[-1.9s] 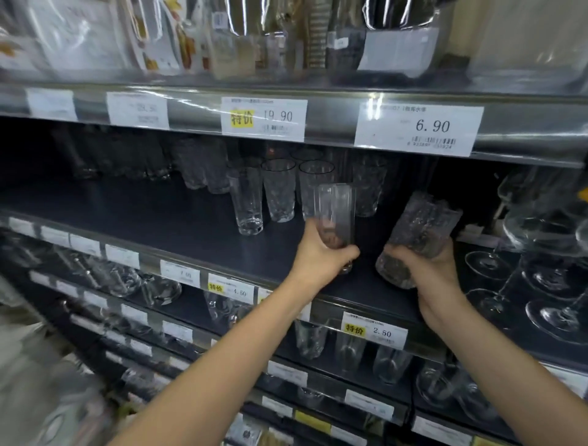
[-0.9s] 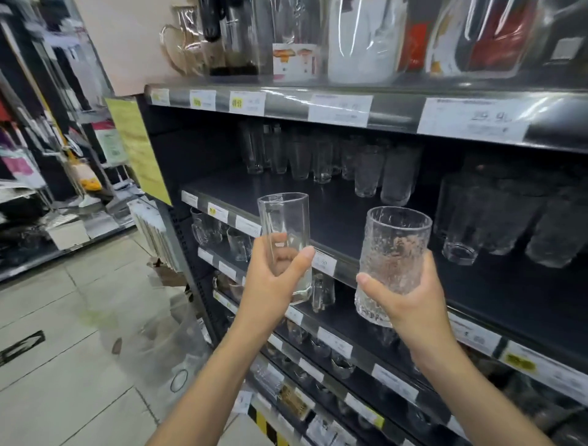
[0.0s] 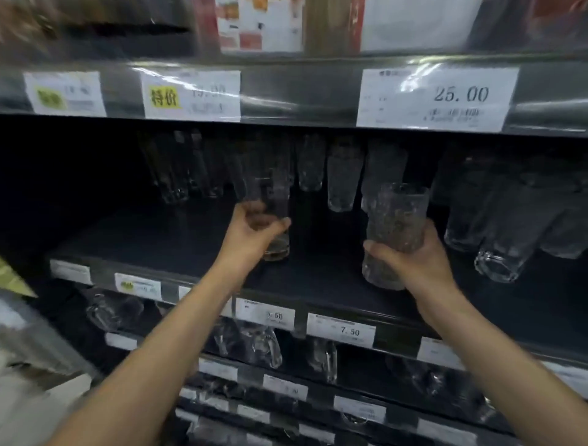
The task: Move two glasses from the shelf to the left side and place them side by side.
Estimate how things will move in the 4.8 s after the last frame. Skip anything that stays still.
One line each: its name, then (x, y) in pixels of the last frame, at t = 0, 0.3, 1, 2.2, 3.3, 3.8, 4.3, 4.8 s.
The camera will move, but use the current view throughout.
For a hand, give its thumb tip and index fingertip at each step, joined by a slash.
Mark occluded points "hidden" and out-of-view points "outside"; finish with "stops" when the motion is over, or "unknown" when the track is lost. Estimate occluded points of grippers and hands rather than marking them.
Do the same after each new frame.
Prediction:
plain straight clear glass: (270, 219) (269, 211) (267, 188) (271, 179) stops
bark-textured straight glass: (395, 236) (390, 230) (382, 209) (385, 199) (386, 199) stops
left hand: (288, 218)/(267, 206) (285, 215)/(265, 202) (281, 198)/(266, 189) (283, 200)/(266, 184) (281, 198)/(265, 185) (268, 212)/(266, 200) (391, 283)/(400, 277) outside
right hand: (364, 243)/(394, 219) (360, 235)/(394, 212) (350, 216)/(386, 210) (364, 211)/(394, 198) (368, 211)/(400, 196) (372, 221)/(404, 211) (576, 354)/(569, 338) outside

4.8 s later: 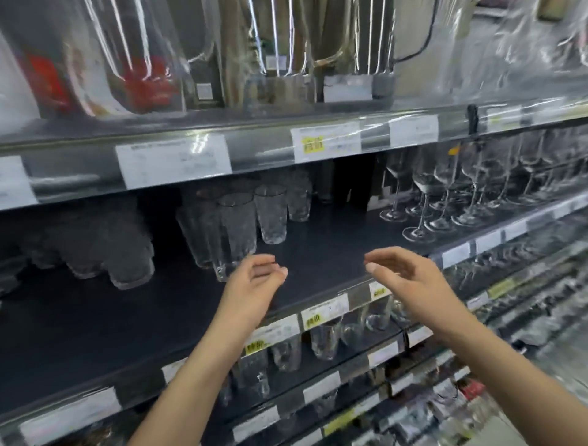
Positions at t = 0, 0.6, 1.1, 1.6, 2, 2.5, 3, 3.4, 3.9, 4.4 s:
gold-rimmed faceted glass: (271, 214) (271, 214) (270, 209) (280, 213) (298, 232) (190, 321) outside outside outside outside
dark-rimmed faceted glass: (298, 196) (298, 196) (300, 195) (315, 200) (342, 213) (294, 267) (44, 378) outside (49, 300) (39, 291)
left hand: (285, 268)/(278, 258) (303, 223)/(282, 230) (289, 218)/(266, 220) (298, 225)/(272, 222) (319, 245)/(290, 232) (243, 329)/(185, 306) outside outside (14, 325)/outside (15, 316)/(5, 301)
right hand: (366, 267)/(363, 261) (314, 217)/(321, 208) (294, 206)/(305, 193) (303, 214)/(313, 197) (327, 225)/(331, 205) (280, 310)/(273, 264) outside/(37, 346) outside (25, 325)/(50, 287) (11, 318)/(56, 282)

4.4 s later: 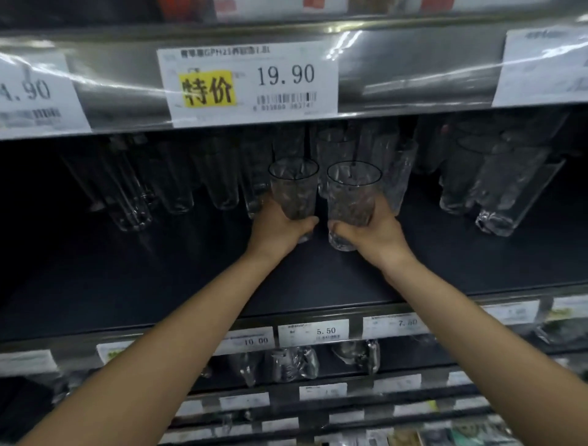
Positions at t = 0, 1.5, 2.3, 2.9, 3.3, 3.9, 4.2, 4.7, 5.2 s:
gold-rimmed faceted glass: (295, 198) (294, 170) stops
dark-rimmed faceted glass: (351, 204) (344, 186) stops
left hand: (314, 222)/(300, 206) (299, 193)/(280, 190) (295, 192)/(267, 178) (294, 190)/(274, 183) (290, 194)/(273, 183) (289, 193)/(269, 178) (298, 206)/(285, 193) (350, 261)/(357, 254) outside
right hand: (329, 224)/(351, 198) (338, 206)/(350, 205) (341, 204)/(348, 200) (343, 203)/(345, 211) (344, 201)/(347, 211) (343, 202)/(355, 228) (344, 202)/(349, 216) (451, 265)/(448, 248) outside

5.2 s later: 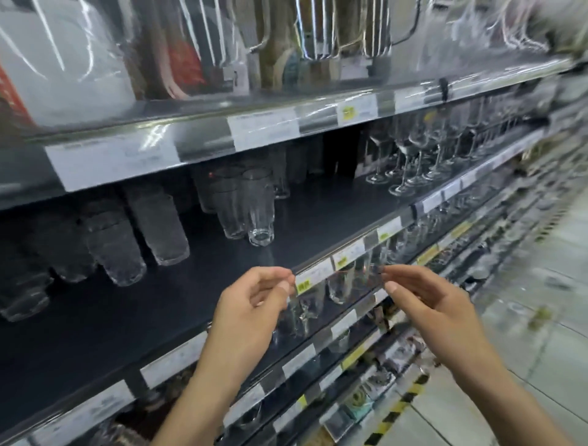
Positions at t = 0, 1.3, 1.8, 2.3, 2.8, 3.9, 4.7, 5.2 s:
gold-rimmed hammered glass: hidden (311, 162) (297, 156) (298, 156) (326, 171) (360, 303) outside outside
tall gold-rimmed glass: hidden (328, 153) (321, 148) (320, 149) (347, 158) (395, 232) (62, 406) outside
left hand: (285, 285)/(295, 277) (328, 175)/(310, 174) (309, 165)/(288, 168) (311, 164)/(292, 168) (340, 179)/(319, 178) (369, 295)/(335, 285) outside outside
right hand: (385, 284)/(379, 270) (336, 173)/(337, 172) (316, 162)/(323, 154) (314, 162)/(320, 155) (338, 174)/(347, 165) (385, 278)/(355, 230) outside/(45, 395) outside

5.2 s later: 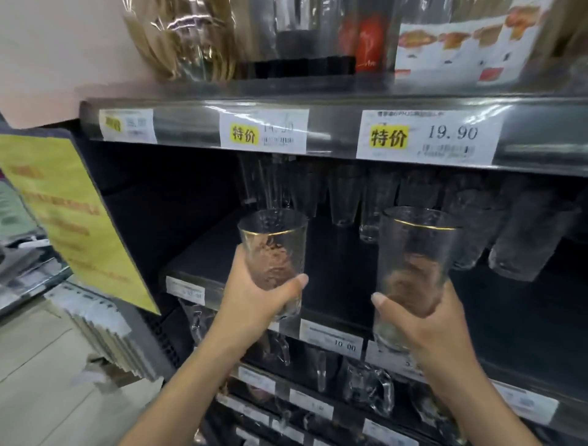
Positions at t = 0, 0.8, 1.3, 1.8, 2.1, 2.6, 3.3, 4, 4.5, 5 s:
gold-rimmed hammered glass: (275, 260) (253, 250) (139, 251) (129, 251) (129, 255) (130, 256) (133, 258) (145, 258) (212, 242) (316, 224)
tall gold-rimmed glass: (413, 276) (355, 263) (225, 211) (225, 192) (230, 188) (233, 187) (235, 185) (231, 186) stops
left hand: (304, 280)/(277, 247) (275, 269)/(259, 236) (173, 269)/(145, 238) (161, 274)/(139, 239) (161, 277)/(138, 242) (154, 275)/(149, 246) (158, 279)/(151, 249) (175, 279)/(161, 248) (237, 257)/(232, 230) (335, 238)/(327, 219)
right hand: (371, 297)/(396, 265) (323, 278)/(349, 253) (198, 226)/(230, 204) (204, 210)/(238, 198) (207, 206)/(238, 198) (218, 207)/(245, 201) (221, 206)/(242, 198) (220, 214)/(233, 207) (292, 261)/(303, 251) (330, 276)/(347, 259)

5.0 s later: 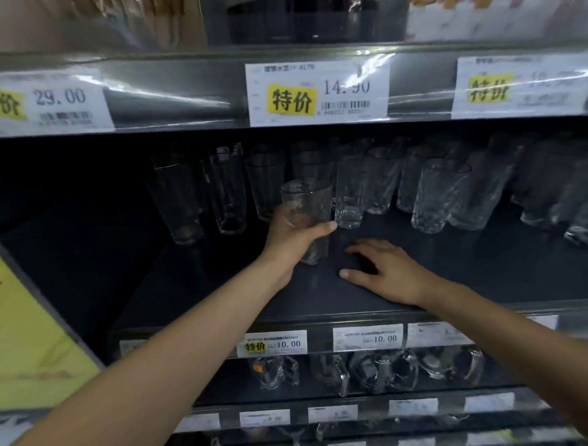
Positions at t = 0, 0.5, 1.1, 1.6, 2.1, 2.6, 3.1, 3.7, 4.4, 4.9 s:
gold-rimmed hammered glass: (308, 219) (318, 204) (319, 202) (318, 202) (318, 203) (319, 203) (319, 203) (320, 202) (349, 201) hidden
left hand: (334, 229)/(312, 211) (338, 217)/(308, 198) (336, 213)/(310, 197) (336, 214)/(310, 197) (337, 214)/(310, 196) (336, 214)/(311, 197) (337, 214)/(310, 195) (333, 222)/(297, 196) (438, 275)/(442, 268) outside
right hand: (341, 271)/(342, 249) (340, 269)/(341, 244) (339, 269)/(340, 245) (340, 269)/(341, 245) (340, 269)/(341, 246) (340, 268)/(341, 245) (340, 268)/(342, 245) (346, 266)/(347, 251) outside/(580, 300) outside

